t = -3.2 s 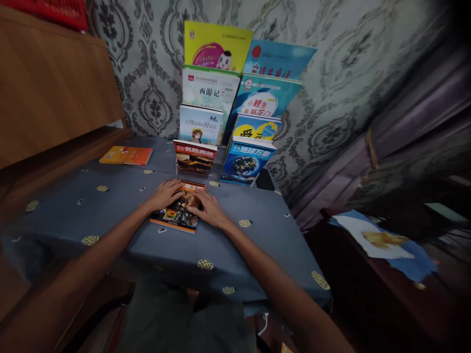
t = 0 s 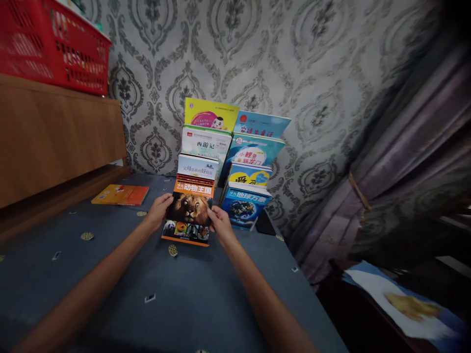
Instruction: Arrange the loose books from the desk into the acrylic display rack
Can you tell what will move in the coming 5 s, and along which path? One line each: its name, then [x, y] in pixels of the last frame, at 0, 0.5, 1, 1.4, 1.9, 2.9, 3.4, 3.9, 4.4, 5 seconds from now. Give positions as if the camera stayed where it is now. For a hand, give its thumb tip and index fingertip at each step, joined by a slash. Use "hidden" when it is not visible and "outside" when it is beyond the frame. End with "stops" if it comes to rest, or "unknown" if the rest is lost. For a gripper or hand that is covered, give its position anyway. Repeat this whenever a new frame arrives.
orange and black lion-cover book: [190, 212] [193, 190] [195, 189] [196, 191] [192, 200] stops
left hand: [178, 198]/[177, 200] [176, 179]/[178, 181] [177, 178]/[180, 173] [178, 180]/[181, 174] [176, 184]/[178, 175] [177, 185]/[179, 184] [178, 185]/[180, 184] [177, 185]/[178, 185] [179, 184]/[177, 183] [161, 183]/[160, 183]
right hand: [205, 208]/[210, 216] [209, 189]/[207, 194] [210, 190]/[211, 195] [212, 192]/[211, 196] [209, 202]/[208, 202] [211, 202]/[210, 201] [212, 202]/[210, 201] [210, 202]/[209, 201] [214, 200]/[210, 204] [202, 207]/[204, 215]

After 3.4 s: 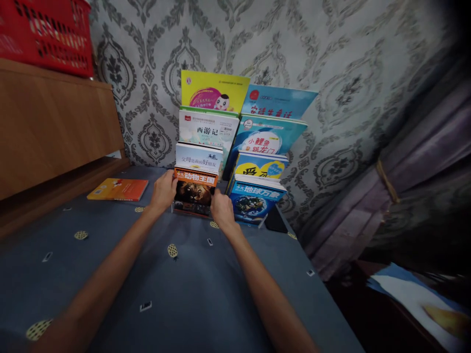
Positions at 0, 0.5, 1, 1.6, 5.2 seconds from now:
yellow-orange paperback book: [119, 189] [119, 189] [119, 189] [119, 189] [127, 212]
left hand: [175, 180]/[178, 178] [175, 179]/[176, 178] [176, 178]/[176, 177] [157, 177]/[157, 176] [122, 192]/[118, 196]
right hand: [215, 197]/[213, 196] [213, 197]/[212, 196] [217, 196]/[213, 199] [203, 203]/[205, 212] [138, 262]/[133, 254]

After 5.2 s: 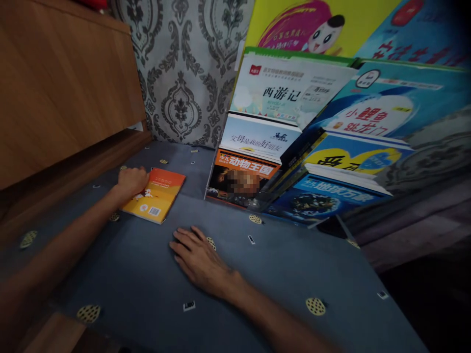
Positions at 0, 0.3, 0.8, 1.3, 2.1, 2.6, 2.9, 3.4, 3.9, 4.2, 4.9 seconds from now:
yellow-orange paperback book: [155, 194] [156, 196] [156, 207] [178, 241] [201, 256] [215, 275] [236, 287] [243, 289] [306, 337] outside outside
left hand: [148, 173]/[145, 176] [164, 172]/[166, 171] [156, 182]/[151, 182] [159, 214]/[153, 211] [194, 224]/[194, 216] [197, 247]/[187, 242] [209, 247]/[203, 247] [221, 242]/[215, 228] [253, 259]/[241, 246] [300, 272]/[283, 257] [296, 264]/[297, 266]
right hand: [175, 257]/[168, 246] [175, 257]/[167, 246] [186, 240]/[178, 226] [204, 226]/[199, 216] [212, 276]/[211, 246] [245, 251]/[235, 236] [252, 245]/[240, 232] [250, 246]/[244, 231] [293, 257]/[282, 243] [309, 262]/[297, 250] [331, 270]/[318, 265]

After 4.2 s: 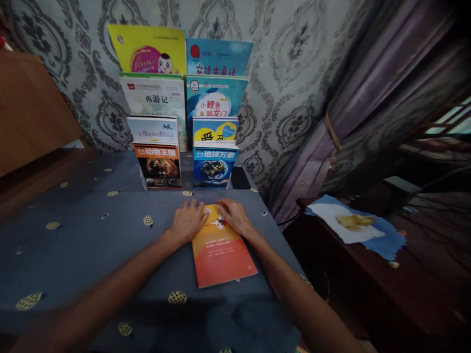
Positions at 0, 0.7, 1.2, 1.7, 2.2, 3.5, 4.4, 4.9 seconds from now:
yellow-orange paperback book: [219, 242] [227, 246] [223, 228] [224, 244] [217, 237] [217, 243] [218, 238] [219, 238]
left hand: [208, 213]/[202, 209] [207, 209]/[210, 211] [205, 209]/[212, 209] [203, 209]/[205, 209] [198, 206]/[202, 206] stops
right hand: [218, 206]/[214, 203] [229, 206]/[225, 206] [232, 204]/[225, 203] [229, 207]/[223, 207] [221, 205]/[216, 204] [227, 216]/[220, 208] [192, 247]/[192, 227] [200, 259]/[196, 241]

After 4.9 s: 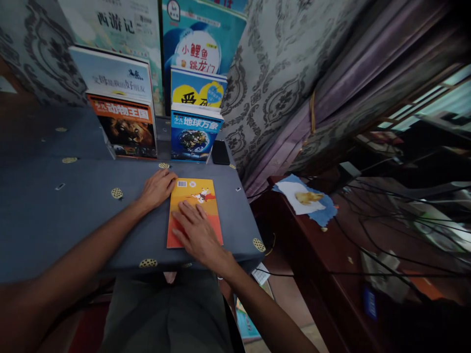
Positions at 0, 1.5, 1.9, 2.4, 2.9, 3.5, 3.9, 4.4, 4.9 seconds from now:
yellow-orange paperback book: [194, 210] [193, 209] [193, 210] [194, 211] [189, 207] [176, 205] [177, 207] [180, 215] [180, 210]
left hand: [175, 180]/[177, 182] [186, 207]/[198, 202] [166, 188]/[178, 179] [169, 195]/[178, 185] [176, 192]/[178, 182] [197, 202]/[194, 185] [199, 207]/[198, 189] [192, 206]/[197, 195] [190, 199]/[189, 184]
right hand: [173, 230]/[170, 213] [199, 193]/[194, 185] [172, 216]/[159, 205] [208, 214]/[203, 200] [198, 208]/[199, 192] [209, 196]/[207, 186] [211, 196]/[208, 189] [202, 201]/[213, 207] [204, 196]/[210, 194]

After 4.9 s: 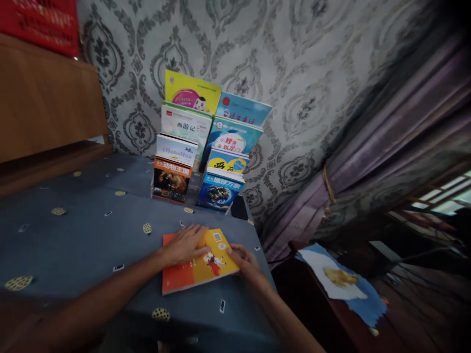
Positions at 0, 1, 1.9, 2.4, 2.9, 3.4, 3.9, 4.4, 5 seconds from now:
yellow-orange paperback book: [198, 258] [201, 235] [171, 238] [169, 240] [171, 240] [177, 237] [176, 245] [178, 244] [174, 247]
left hand: [209, 248]/[210, 232] [188, 199]/[189, 210] [190, 217]/[181, 221] [165, 215]/[168, 210] [156, 280]/[161, 253] [174, 217]/[173, 213] [177, 216]/[169, 227] [176, 220]/[176, 223] [174, 221]/[170, 220]
right hand: [224, 247]/[228, 246] [203, 236]/[203, 227] [199, 253]/[195, 237] [196, 268]/[193, 251] [203, 260]/[197, 245] [206, 248]/[203, 239] [199, 236]/[193, 239] [200, 238]/[197, 236] [197, 240]/[199, 230]

